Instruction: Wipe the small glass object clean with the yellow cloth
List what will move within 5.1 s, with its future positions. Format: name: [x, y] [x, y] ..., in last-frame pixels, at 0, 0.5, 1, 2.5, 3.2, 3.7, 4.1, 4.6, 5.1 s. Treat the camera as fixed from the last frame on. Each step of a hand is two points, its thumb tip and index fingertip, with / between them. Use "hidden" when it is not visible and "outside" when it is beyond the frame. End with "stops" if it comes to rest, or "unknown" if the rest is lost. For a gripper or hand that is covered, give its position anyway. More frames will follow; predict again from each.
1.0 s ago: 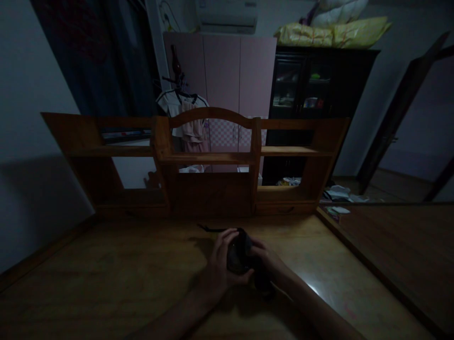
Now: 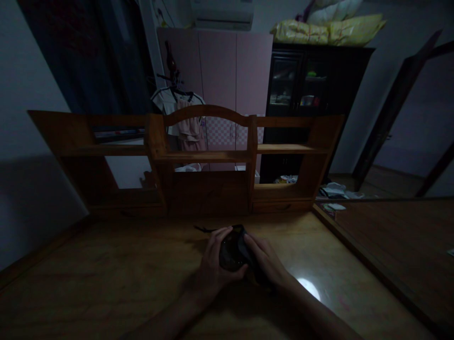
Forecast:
small round glass ashtray: [231, 253] [234, 258] [235, 258] [231, 256] [237, 259] [235, 254] [234, 248] [239, 251] [236, 244]
yellow cloth with black trim: [253, 259] [252, 261] [252, 261] [250, 268] [245, 254] [242, 242] [246, 258] [249, 247] [247, 262]
left hand: [243, 261]/[232, 230] [245, 268]/[235, 234] [245, 269]/[236, 235] [243, 263]/[230, 231] [245, 271]/[242, 243] [239, 259]/[240, 237] [228, 256]/[243, 240] [235, 261]/[243, 236] [227, 257]/[241, 235]
right hand: [248, 236]/[240, 246] [241, 246]/[234, 236] [242, 248]/[234, 236] [244, 242]/[236, 229] [244, 246]/[240, 245] [246, 244]/[239, 231] [240, 243]/[234, 236] [250, 244]/[245, 231] [239, 246]/[234, 235]

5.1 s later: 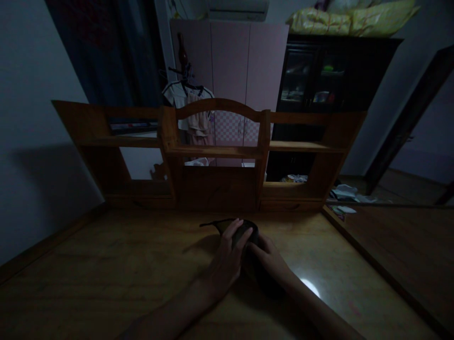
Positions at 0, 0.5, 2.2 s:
small round glass ashtray: [245, 240] [246, 243] [249, 210]
yellow cloth with black trim: [255, 259] [256, 249] hidden
left hand: [235, 252]/[251, 231] [242, 255]/[251, 230] [261, 220]/[245, 202]

